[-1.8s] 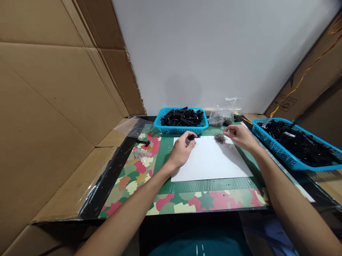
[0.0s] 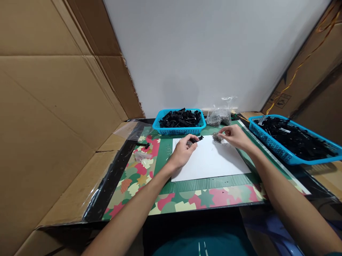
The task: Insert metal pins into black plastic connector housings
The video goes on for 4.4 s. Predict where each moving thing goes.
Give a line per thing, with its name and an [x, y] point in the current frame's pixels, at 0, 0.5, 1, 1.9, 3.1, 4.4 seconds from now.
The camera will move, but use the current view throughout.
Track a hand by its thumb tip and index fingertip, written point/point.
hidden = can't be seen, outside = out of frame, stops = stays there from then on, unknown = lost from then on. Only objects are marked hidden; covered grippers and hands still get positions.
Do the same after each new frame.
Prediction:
black plastic connector housing: [196, 139] [198, 140] [201, 145] [203, 148] stops
left hand: [198, 144]/[199, 142] [199, 143]/[201, 144] [202, 148]/[203, 140] [205, 151]/[206, 156] [205, 150]/[206, 156] [206, 153]/[206, 148]
right hand: [217, 133]/[219, 137] [212, 150]/[212, 150] [207, 142]/[208, 144] [205, 147]/[209, 148] [209, 148]/[209, 148] [210, 147]/[212, 150]

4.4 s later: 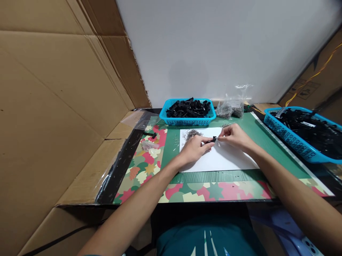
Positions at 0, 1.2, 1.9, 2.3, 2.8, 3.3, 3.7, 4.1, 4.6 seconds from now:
black plastic connector housing: [212, 140] [212, 138] [216, 141] [217, 142] [217, 143] [215, 140] [207, 135] [221, 120] hidden
left hand: [214, 144]/[214, 139] [212, 142]/[215, 140] [215, 143]/[218, 142] [216, 144]/[217, 144] [216, 144]/[211, 154] [211, 140]/[214, 142] [206, 138]/[209, 131] [200, 133]/[205, 133] [206, 134]/[211, 138]
right hand: [219, 139]/[221, 142] [217, 137]/[218, 141] [226, 111]/[224, 120] [224, 113]/[223, 121] [224, 114]/[224, 124] [228, 114]/[224, 125] [210, 130]/[212, 133] [227, 110]/[228, 118] [332, 101]/[325, 114]

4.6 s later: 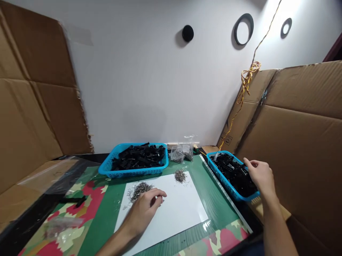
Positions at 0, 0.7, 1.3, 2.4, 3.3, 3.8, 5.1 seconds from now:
black plastic connector housing: hidden hidden hidden [156, 197] [159, 203] [161, 204] [162, 199]
left hand: [162, 197]/[167, 200] [157, 192]/[165, 193] [144, 165]/[143, 164] [158, 195]/[164, 197] [162, 204]/[162, 205] [162, 204]/[161, 214] [166, 203]/[167, 215]
right hand: [243, 160]/[244, 167] [177, 166]/[172, 170] [180, 178]/[183, 186] [179, 189]/[181, 193] [172, 191]/[175, 197] [171, 196]/[173, 202] [168, 207]/[170, 213]

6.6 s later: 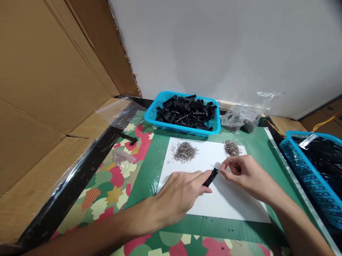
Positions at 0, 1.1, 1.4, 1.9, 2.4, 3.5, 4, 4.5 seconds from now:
thin metal pin-pushing tool: hidden hidden hidden [235, 172] hidden hidden [231, 162] hidden
left hand: [207, 188]/[214, 177] [209, 185]/[212, 177] [209, 184]/[213, 175] [212, 189]/[209, 183] [211, 188]/[210, 181] [209, 185]/[212, 174] [207, 183]/[212, 173] [209, 189]/[217, 176]
right hand: [219, 171]/[224, 177] [215, 169]/[223, 179] [220, 159]/[221, 169] [243, 151]/[219, 166] [224, 152]/[225, 170] [217, 155]/[223, 177] [214, 158]/[219, 175] [233, 143]/[219, 160]

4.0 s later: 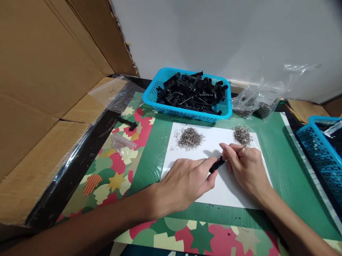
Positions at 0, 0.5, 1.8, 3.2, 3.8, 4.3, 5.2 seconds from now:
black plastic connector housing: [217, 164] [213, 167] [184, 120] [196, 133] [203, 137] [202, 137] [208, 139]
thin metal pin-pushing tool: [240, 149] hidden [207, 144] hidden [219, 151] [213, 160] [217, 170]
left hand: [213, 171]/[217, 160] [215, 178]/[224, 164] [189, 135]/[194, 133] [200, 149]/[203, 153] [206, 149]/[206, 160] [203, 143]/[194, 158] [205, 152]/[207, 134]
right hand: [222, 145]/[225, 163] [248, 128]/[227, 148] [209, 144]/[205, 147] [213, 143]/[211, 148] [208, 150]/[205, 153] [207, 150]/[203, 152] [213, 155]/[207, 158]

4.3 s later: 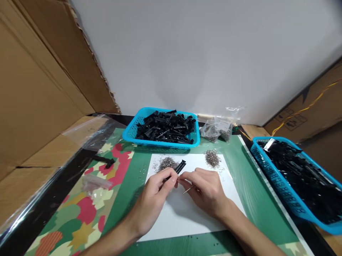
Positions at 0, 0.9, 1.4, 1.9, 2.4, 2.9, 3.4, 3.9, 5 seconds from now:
black plastic connector housing: [179, 169] [183, 171] [184, 171] [185, 176] [181, 178] [190, 187] [191, 194] [191, 194] [186, 195]
thin metal pin-pushing tool: [188, 190] [191, 198] [193, 192] [198, 187] [200, 180] [201, 191] hidden hidden hidden
left hand: [179, 174]/[173, 190] [180, 183]/[183, 166] [179, 184]/[186, 169] [177, 176]/[191, 176] [179, 183]/[179, 176] [182, 193]/[184, 187] [186, 198]/[189, 193] [185, 196]/[191, 193] [185, 197]/[189, 198]
right hand: [182, 180]/[180, 183] [187, 184]/[183, 188] [187, 183]/[183, 187] [188, 181]/[185, 180] [190, 180]/[187, 182] [204, 175]/[188, 178] [188, 168]/[195, 197] [184, 168]/[193, 195] [188, 173]/[192, 201]

